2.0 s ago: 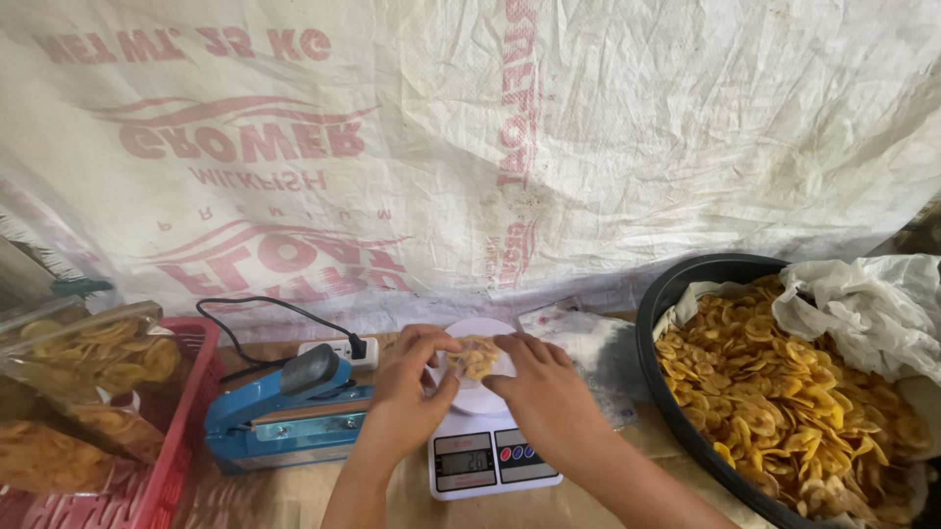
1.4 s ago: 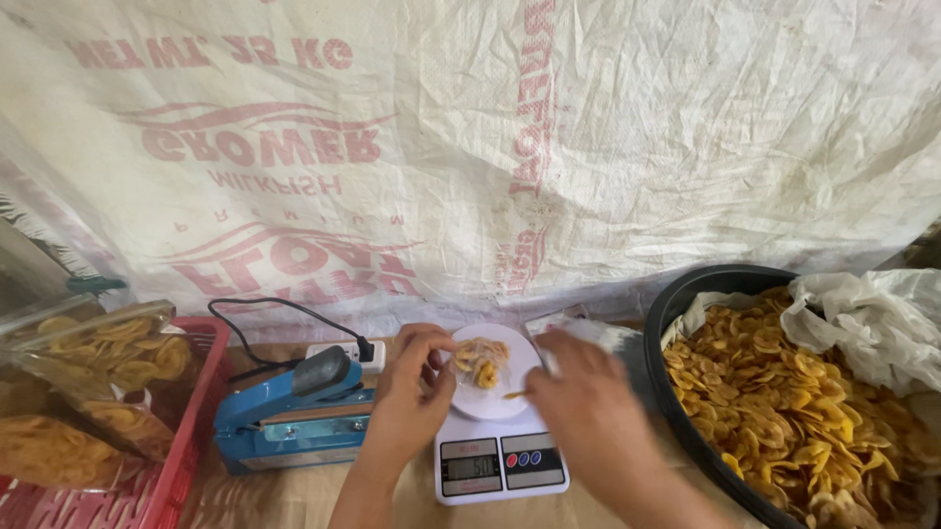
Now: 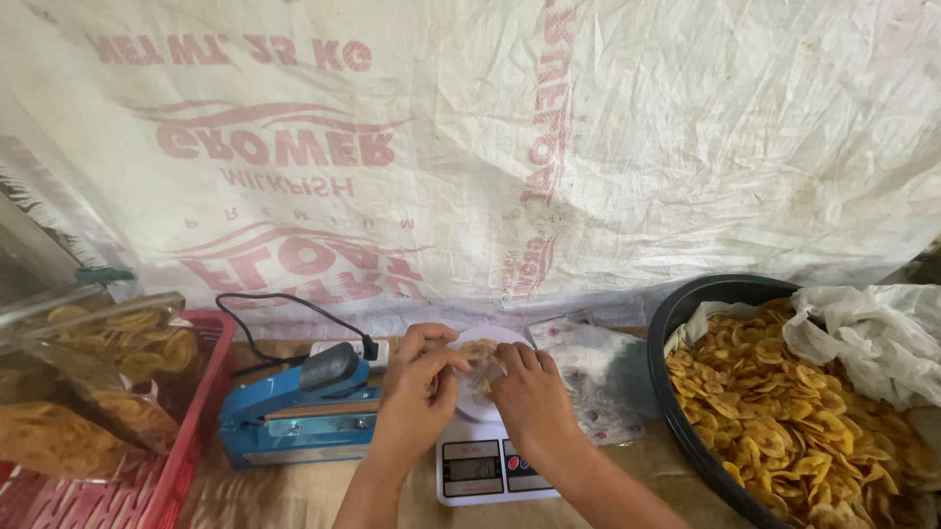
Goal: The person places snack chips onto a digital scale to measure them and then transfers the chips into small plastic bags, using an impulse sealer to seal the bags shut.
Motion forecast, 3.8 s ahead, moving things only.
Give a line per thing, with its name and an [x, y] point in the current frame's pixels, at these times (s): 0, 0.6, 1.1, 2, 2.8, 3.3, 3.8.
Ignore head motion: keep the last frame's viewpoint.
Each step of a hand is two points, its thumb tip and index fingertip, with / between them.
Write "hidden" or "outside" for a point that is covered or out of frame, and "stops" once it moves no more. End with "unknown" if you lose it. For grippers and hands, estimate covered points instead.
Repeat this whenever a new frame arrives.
small clear bag of banana chips: [479, 364] [482, 364] [484, 364] [500, 367] [509, 383] [535, 384] [512, 386]
left hand: [448, 373]/[464, 369] [448, 373]/[463, 368] [449, 375]/[464, 371] [466, 394]/[467, 379] [469, 357]/[456, 327] [507, 375]/[490, 328] [491, 365]/[478, 329]
right hand: [499, 400]/[499, 383] [506, 397]/[508, 386] [739, 357]/[745, 342] [531, 373]/[543, 365] [543, 363]/[544, 324] [558, 359]/[557, 337] [541, 358]/[537, 349]

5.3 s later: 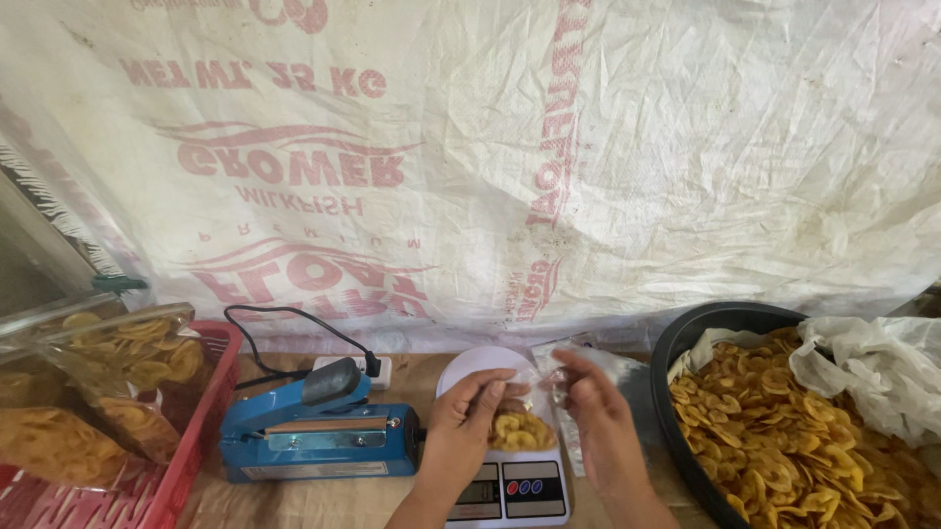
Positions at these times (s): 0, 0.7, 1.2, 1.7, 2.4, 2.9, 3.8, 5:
small clear bag of banana chips: [520, 419] [515, 443] [516, 410] [512, 422] [514, 415] [513, 419] [486, 408] [378, 391]
left hand: [499, 385]/[512, 378] [495, 381]/[490, 374] [478, 373]/[499, 378] [490, 377]/[507, 378] [497, 381]/[508, 380] [476, 375]/[487, 366] [448, 373]/[459, 378] [257, 462]/[211, 439]
right hand: [569, 388]/[556, 371] [527, 425]/[521, 418] [580, 378]/[557, 379] [551, 397]/[540, 391] [560, 386]/[544, 376] [536, 380]/[519, 374] [512, 356]/[488, 368] [390, 368]/[380, 357]

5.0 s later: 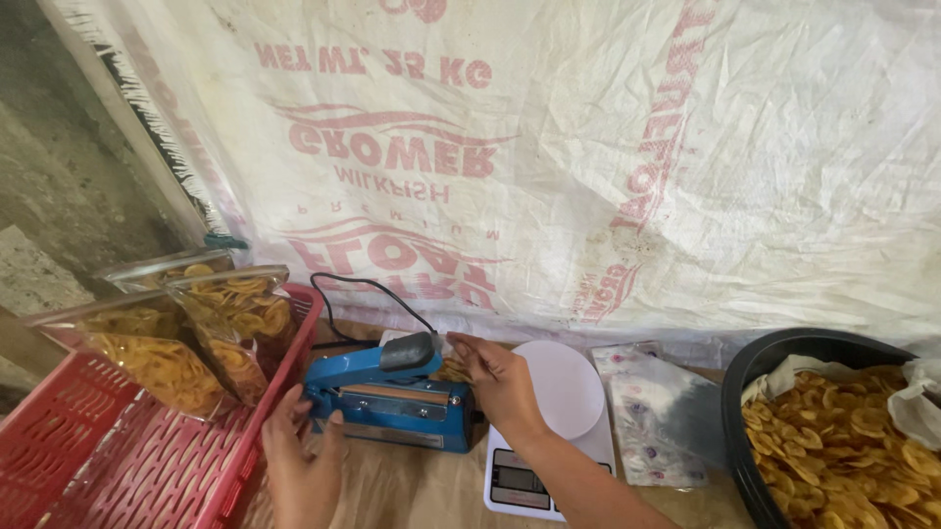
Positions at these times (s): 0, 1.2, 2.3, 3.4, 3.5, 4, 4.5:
small clear bag of banana chips: [448, 370] hidden outside outside stops
left hand: [333, 419]/[296, 391] [413, 518]/[434, 521] [381, 520]/[392, 516] [382, 520]/[391, 520] stops
right hand: [462, 350]/[452, 338] [491, 437]/[493, 405] [469, 455]/[466, 410] [467, 452]/[460, 418] [466, 449]/[459, 419] [466, 448]/[462, 421] [456, 466]/[460, 401]

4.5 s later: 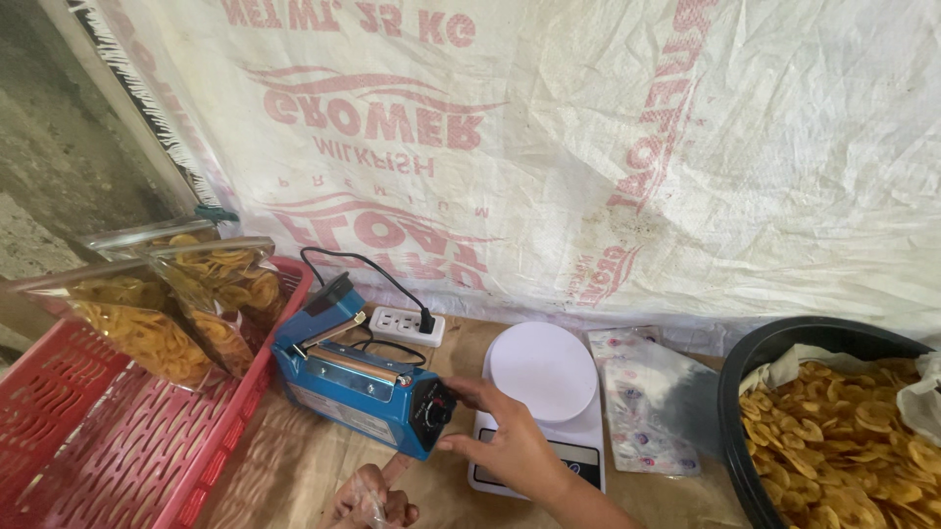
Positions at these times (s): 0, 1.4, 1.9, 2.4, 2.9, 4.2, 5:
small clear bag of banana chips: [370, 510] [436, 445] [480, 426] [447, 338] [414, 377] [378, 391] [382, 358]
blue impulse sealer: [357, 379] [362, 387] [362, 387] [371, 392] [365, 386] [365, 386] [367, 397]
left hand: [372, 499]/[379, 499] [404, 409]/[430, 403] [409, 433]/[422, 408] [439, 494]/[404, 423] [353, 426]/[355, 403] [343, 399]/[357, 409] [341, 401]/[355, 412]
right hand: [440, 446]/[448, 381] [468, 408]/[456, 406] [504, 383]/[494, 382] [460, 346]/[456, 331] [409, 427]/[390, 402] [443, 379]/[431, 352] [422, 409]/[401, 379]

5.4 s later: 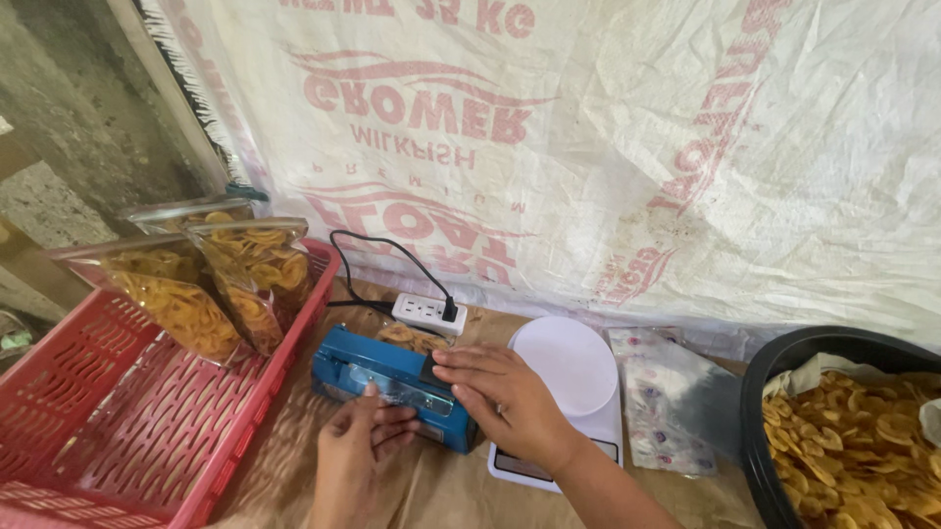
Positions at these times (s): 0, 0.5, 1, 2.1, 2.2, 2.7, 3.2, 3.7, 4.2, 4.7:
small clear bag of banana chips: [406, 345] [410, 346] [407, 343] [398, 376] [394, 373] [394, 377] [394, 375] [394, 354] [401, 348] [406, 350]
left hand: [371, 393]/[388, 407] [386, 400]/[384, 403] [392, 400]/[377, 387] [398, 389]/[372, 370] [399, 390]/[372, 373] [401, 391]/[371, 376] [401, 388]/[370, 373] [401, 388]/[368, 370] [398, 388]/[363, 372] [384, 387]/[395, 402]
right hand: [457, 393]/[439, 374] [473, 383]/[442, 372] [472, 385]/[440, 372] [425, 371]/[400, 342] [428, 369]/[402, 341] [443, 394]/[416, 361] [441, 392]/[416, 359] [437, 395]/[415, 359] [454, 404]/[429, 371] [457, 400]/[434, 377]

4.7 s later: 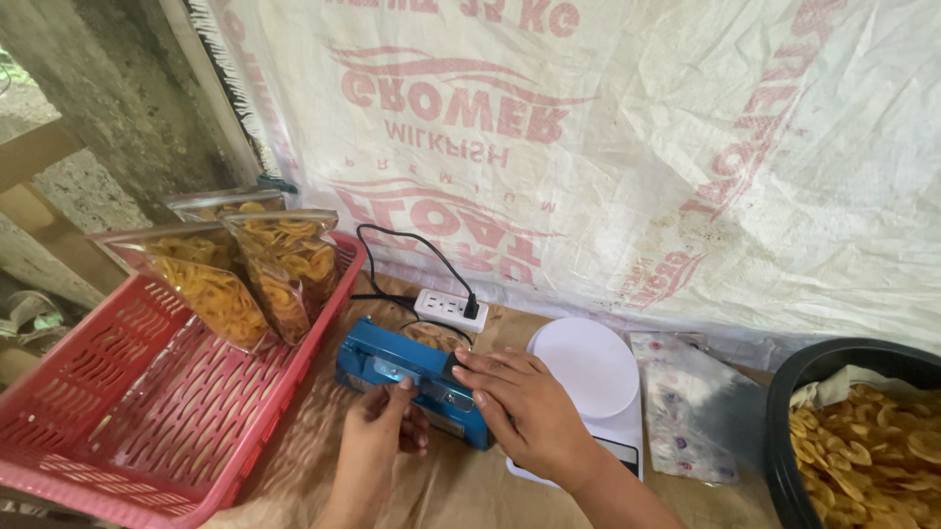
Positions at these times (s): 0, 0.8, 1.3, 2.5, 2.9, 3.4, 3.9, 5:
small clear bag of banana chips: [425, 344] [425, 343] [422, 344] [595, 410] [598, 415] [589, 419] [587, 421] [579, 417]
left hand: [403, 379]/[413, 395] [414, 381]/[419, 398] [412, 383]/[419, 399] [566, 374]/[568, 361] [573, 405]/[571, 373] [567, 404]/[575, 394] [567, 408]/[578, 397] [542, 386]/[558, 382]
right hand: [480, 395]/[457, 371] [490, 394]/[457, 372] [479, 394]/[454, 373] [583, 411]/[571, 388] [602, 417]/[582, 395] [597, 416]/[574, 401] [594, 421]/[573, 408] [634, 389]/[602, 387]

